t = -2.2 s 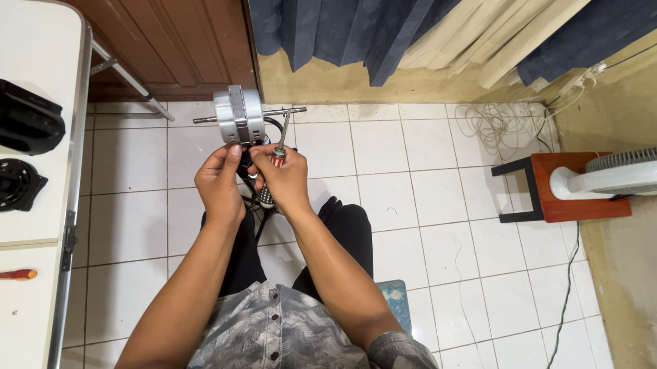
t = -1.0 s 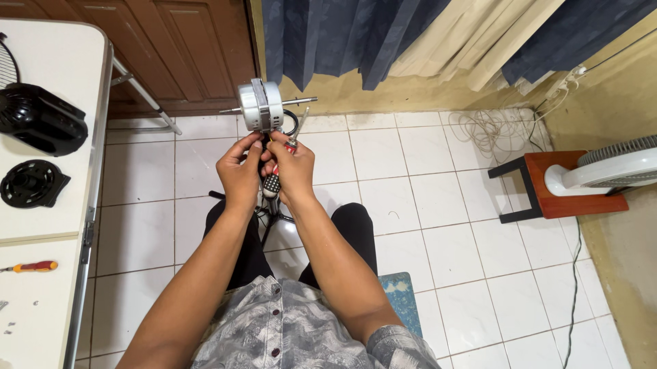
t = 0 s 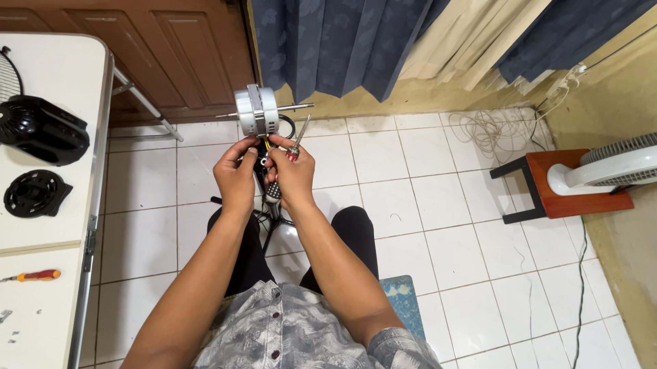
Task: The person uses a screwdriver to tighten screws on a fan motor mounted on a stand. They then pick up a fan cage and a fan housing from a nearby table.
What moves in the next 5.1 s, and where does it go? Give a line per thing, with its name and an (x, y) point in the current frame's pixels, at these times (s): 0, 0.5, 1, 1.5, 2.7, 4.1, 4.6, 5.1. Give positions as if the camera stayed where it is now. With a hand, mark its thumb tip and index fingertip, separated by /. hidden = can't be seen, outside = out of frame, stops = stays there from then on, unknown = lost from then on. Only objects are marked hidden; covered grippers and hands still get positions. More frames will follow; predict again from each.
red and white patterned screwdriver: (291, 157) (286, 158) (290, 163) (293, 159) (316, 181) (295, 169) (293, 167) (289, 168)
silver fan motor on black stand: (257, 111) (255, 111) (256, 116) (261, 112) (278, 105) (282, 105) stops
left hand: (253, 148)/(255, 138) (249, 149)/(253, 141) (251, 155)/(252, 144) (258, 154)/(260, 142) (295, 99)/(270, 80) (294, 104)/(281, 88) (300, 102)/(283, 88) (305, 104)/(285, 92)
right hand: (270, 150)/(271, 138) (270, 154)/(270, 137) (273, 156)/(270, 145) (272, 151)/(270, 140) (307, 186)/(309, 163) (290, 172)/(290, 157) (288, 170)/(297, 153) (286, 166)/(293, 159)

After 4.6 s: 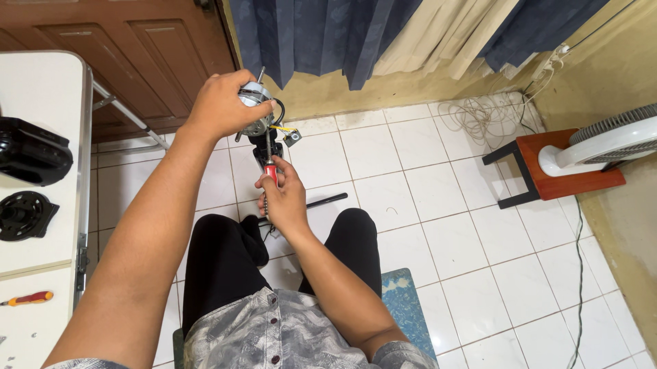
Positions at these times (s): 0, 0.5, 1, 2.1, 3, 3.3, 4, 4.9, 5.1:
right hand: (264, 176)/(273, 157) (262, 171)/(270, 164) (262, 165)/(262, 165) (262, 168)/(254, 174) (250, 172)/(257, 177) (266, 170)/(255, 173) (254, 169)/(258, 175) (253, 166)/(257, 176) (259, 167)/(255, 176)

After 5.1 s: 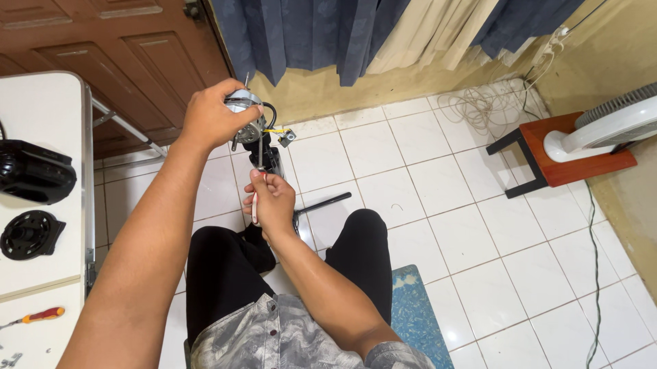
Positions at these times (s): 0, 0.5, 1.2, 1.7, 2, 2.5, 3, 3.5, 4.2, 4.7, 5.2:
red and white patterned screwdriver: (259, 178) (261, 177) (260, 177) (262, 175) (263, 176) (266, 178) (263, 183) (305, 213) (305, 174) (282, 188) (240, 159)
silver fan motor on black stand: (246, 117) (246, 115) (241, 116) (245, 115) (245, 117) (244, 115) (241, 115) (248, 159) (240, 164) (240, 157) (185, 127)
left hand: (259, 111)/(246, 98) (258, 108)/(245, 97) (256, 108)/(242, 97) (259, 108)/(244, 96) (258, 107)/(242, 97) (259, 107)/(244, 98) (255, 107)/(239, 94) (263, 152)/(246, 133) (237, 175)/(222, 142) (243, 166)/(225, 136) (195, 137)/(167, 107)
right hand: (253, 172)/(251, 181) (254, 170)/(256, 178) (260, 164)/(257, 176) (261, 161)/(253, 170) (252, 166)/(257, 161) (263, 161)/(254, 155) (257, 166)/(246, 165) (298, 198)/(291, 196) (273, 177)/(292, 157) (254, 194)/(272, 176) (214, 171)/(227, 157)

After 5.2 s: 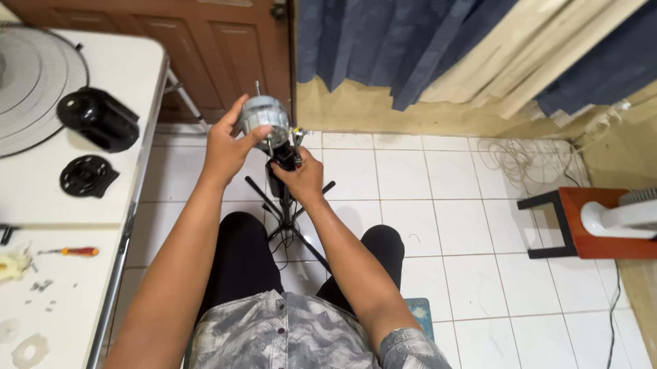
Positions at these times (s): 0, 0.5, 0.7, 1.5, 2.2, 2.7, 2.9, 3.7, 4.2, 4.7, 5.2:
red and white patterned screwdriver: (298, 159) (286, 185) (256, 191) (104, 232) (109, 233) (102, 230) (99, 232) (81, 233) (111, 209) (209, 189) (266, 192)
silver fan motor on black stand: (265, 121) (235, 125) (240, 119) stops
small metal screw: hidden hidden hidden hidden hidden hidden hidden (41, 273) (91, 211) (188, 184) (244, 189)
left hand: (270, 131)/(250, 99) (234, 144)/(204, 111) (205, 159)/(187, 134) (63, 292)/(58, 286) (53, 275)/(43, 279) (45, 264)/(40, 259) (50, 265)/(50, 258) (46, 263)/(42, 265) (84, 214)/(86, 208) (183, 184)/(190, 182) (238, 193)/(247, 192)
right hand: (272, 165)/(286, 155) (269, 177)/(272, 174) (239, 188)/(242, 185) (101, 244)/(93, 233) (109, 244)/(107, 228) (109, 241)/(102, 224) (106, 244)/(96, 222) (97, 242)/(81, 229) (94, 218)/(96, 213) (187, 191)/(193, 182) (245, 195)/(245, 179)

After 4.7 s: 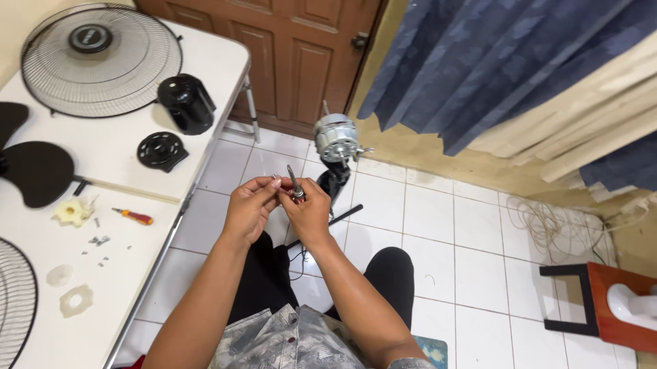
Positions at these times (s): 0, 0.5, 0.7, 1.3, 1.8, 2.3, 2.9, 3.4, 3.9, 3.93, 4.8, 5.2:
red and white patterned screwdriver: (297, 191) (345, 206) (352, 210) (369, 213) (386, 156) (384, 155) (382, 162) (368, 166) (363, 162) (363, 162) (367, 156) (366, 154)
small metal screw: (277, 181) (321, 198) (329, 205) hidden hidden (301, 193) (311, 182) (300, 151) hidden hidden hidden hidden
left hand: (274, 180)/(279, 180) (315, 200)/(322, 201) (325, 206)/(330, 210) (332, 189)/(325, 186) (307, 184)/(312, 164) (302, 182)/(304, 181) (308, 183)/(312, 177) (297, 153)/(301, 144) (321, 133)/(319, 135) (321, 134)/(320, 135) (334, 137)/(332, 136) (334, 138)/(331, 136)
right hand: (278, 188)/(284, 181) (326, 204)/(329, 189) (335, 211)/(335, 198) (349, 207)/(351, 203) (369, 149)/(368, 152) (367, 147)/(366, 150) (365, 152)/(365, 155) (354, 155)/(357, 154) (354, 152)/(358, 148) (353, 152)/(358, 148) (356, 146)/(358, 134) (352, 145)/(355, 134)

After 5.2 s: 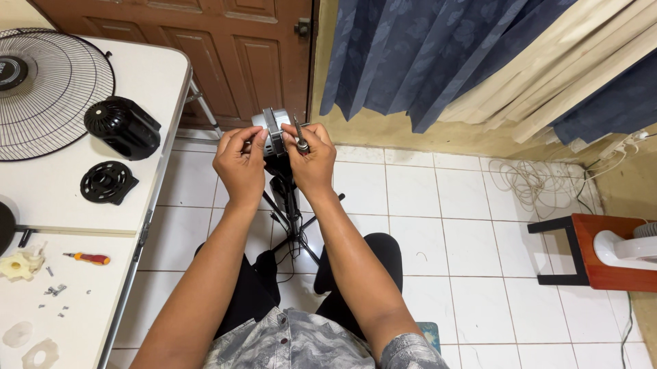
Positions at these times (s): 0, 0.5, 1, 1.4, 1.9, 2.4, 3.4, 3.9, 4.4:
red and white patterned screwdriver: (302, 144) (296, 150) (294, 155) (293, 152) (293, 155) (292, 154) (295, 156) (309, 159) (309, 170)
left hand: (263, 132)/(260, 131) (258, 132)/(256, 130) (257, 132)/(255, 130) (259, 134)/(259, 135) (260, 139)/(260, 134) (265, 143)/(261, 133) stops
right hand: (284, 136)/(284, 124) (276, 142)/(279, 134) (277, 144)/(278, 132) (278, 144)/(278, 132) (279, 145)/(278, 134) (278, 146)/(278, 133) (286, 160)/(278, 135) (297, 164)/(295, 142) (299, 175)/(303, 151)

